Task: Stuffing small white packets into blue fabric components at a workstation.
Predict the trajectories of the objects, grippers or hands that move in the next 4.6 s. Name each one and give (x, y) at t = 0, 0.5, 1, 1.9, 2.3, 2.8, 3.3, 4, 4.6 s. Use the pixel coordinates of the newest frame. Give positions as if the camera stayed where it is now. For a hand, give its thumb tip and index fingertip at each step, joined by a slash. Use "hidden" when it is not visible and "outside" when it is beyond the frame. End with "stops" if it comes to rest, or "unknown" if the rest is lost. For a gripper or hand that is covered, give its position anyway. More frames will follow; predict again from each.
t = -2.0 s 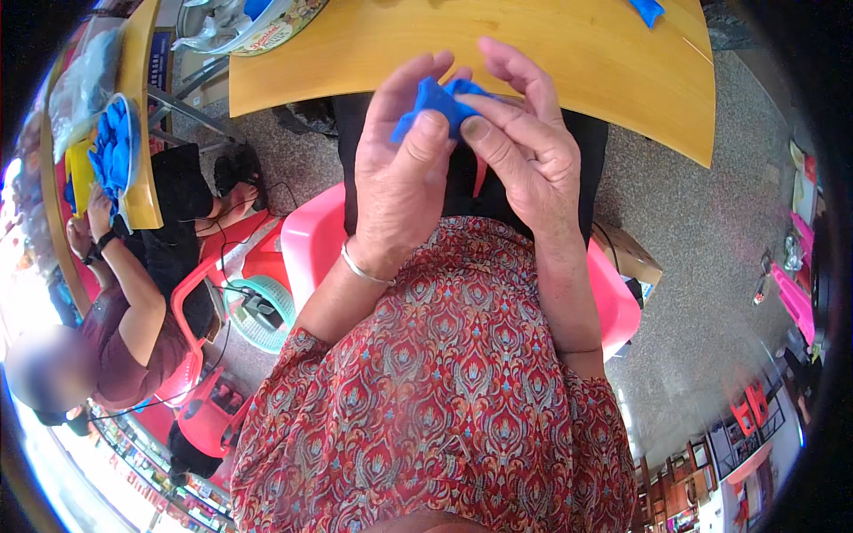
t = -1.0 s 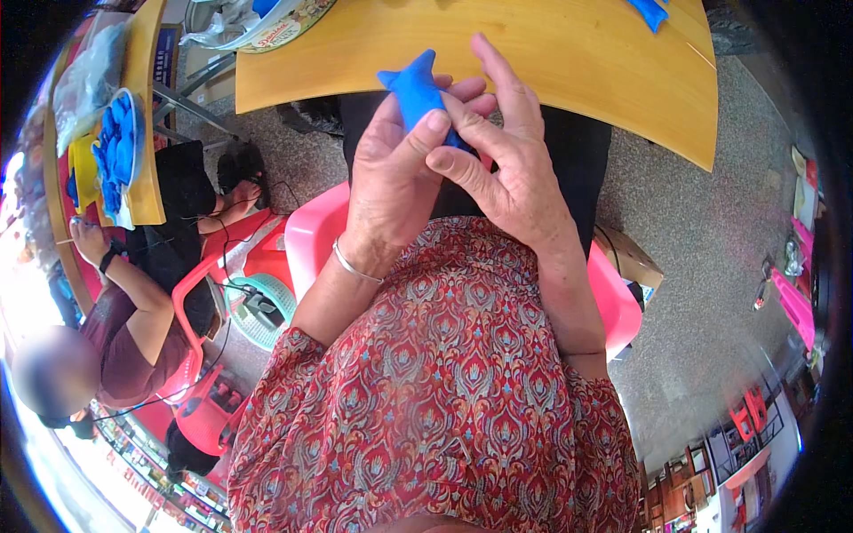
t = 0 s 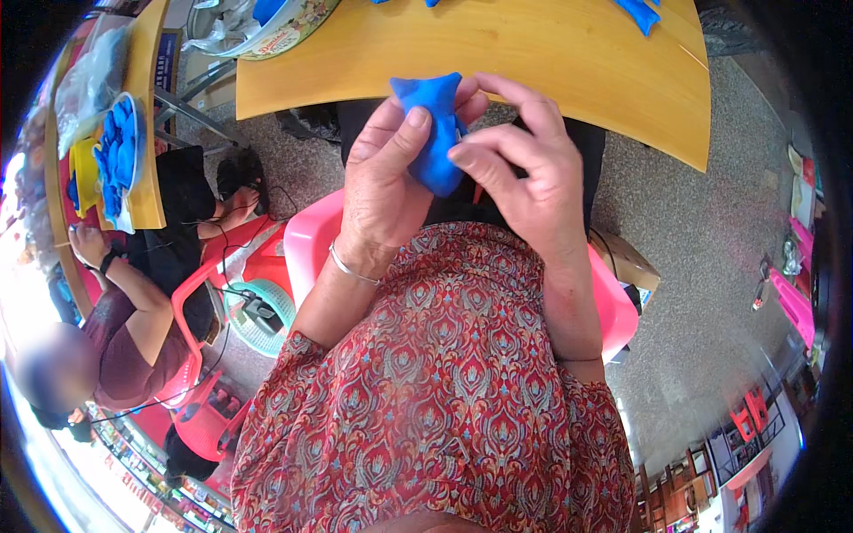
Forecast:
blue fish-shaped fabric pouch: (435, 131) (478, 138) (449, 140) (455, 139) (452, 136) (453, 146) (560, 111) (557, 93) (481, 138)
left hand: (428, 110)/(443, 76) (482, 163)/(479, 131) (397, 112)/(444, 118) (428, 140)/(427, 129) (421, 139)/(408, 138) (420, 132)/(415, 125) (396, 115)/(395, 92) (491, 150)/(503, 135) (496, 149)/(491, 129)
right hand: (458, 155)/(475, 134) (498, 105)/(501, 90) (471, 141)/(478, 103) (479, 147)/(500, 131) (476, 132)/(496, 126) (484, 133)/(499, 123) (573, 118)/(579, 108) (575, 92)/(584, 95) (487, 140)/(492, 96)

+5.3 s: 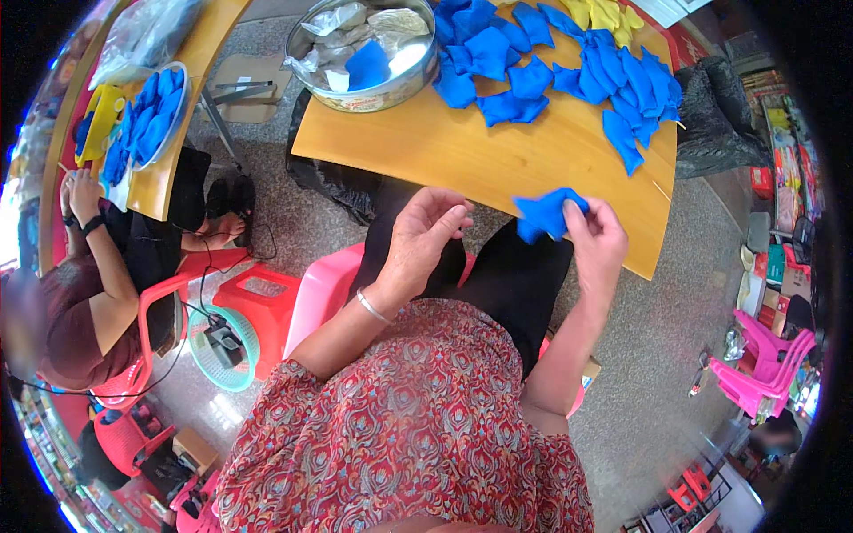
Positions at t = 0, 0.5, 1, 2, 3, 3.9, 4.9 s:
blue fish-shaped fabric pouch: (546, 215) (557, 208) (527, 226) (503, 253) (506, 233) (509, 239) (487, 243)
left hand: (461, 208)/(463, 200) (482, 215)/(478, 196) (501, 217)/(513, 223) (503, 233)/(520, 230) (489, 213)/(502, 200) (521, 259)/(513, 233) (474, 207)/(482, 204)
right hand: (574, 202)/(577, 199) (575, 207)/(581, 201) (540, 247)/(562, 197) (522, 242)/(532, 224) (515, 240)/(526, 228) (522, 254)/(542, 232) (491, 249)/(505, 215)

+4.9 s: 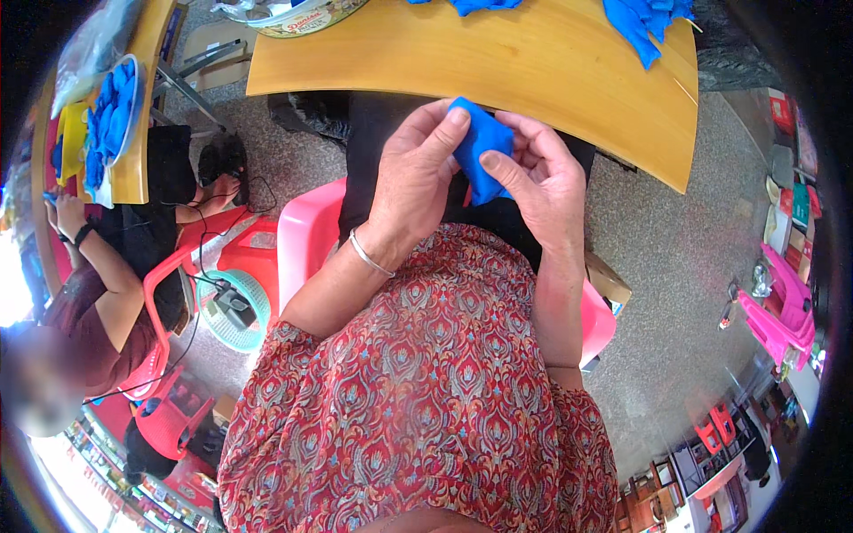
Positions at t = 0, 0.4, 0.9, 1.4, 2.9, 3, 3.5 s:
blue fish-shaped fabric pouch: (482, 149) (492, 126) (633, 127) (541, 128) (479, 113) (481, 110) (499, 135)
left hand: (458, 106)/(471, 105) (463, 119)/(490, 120) (433, 119)/(458, 118) (511, 144)/(533, 128) (454, 96)/(460, 82) (458, 96)/(462, 80) (488, 121)/(483, 100)
right hand: (488, 156)/(502, 116) (495, 158)/(515, 120) (622, 113)/(632, 98) (562, 141)/(572, 115) (511, 144)/(511, 125) (510, 145)/(511, 124) (493, 151)/(499, 116)

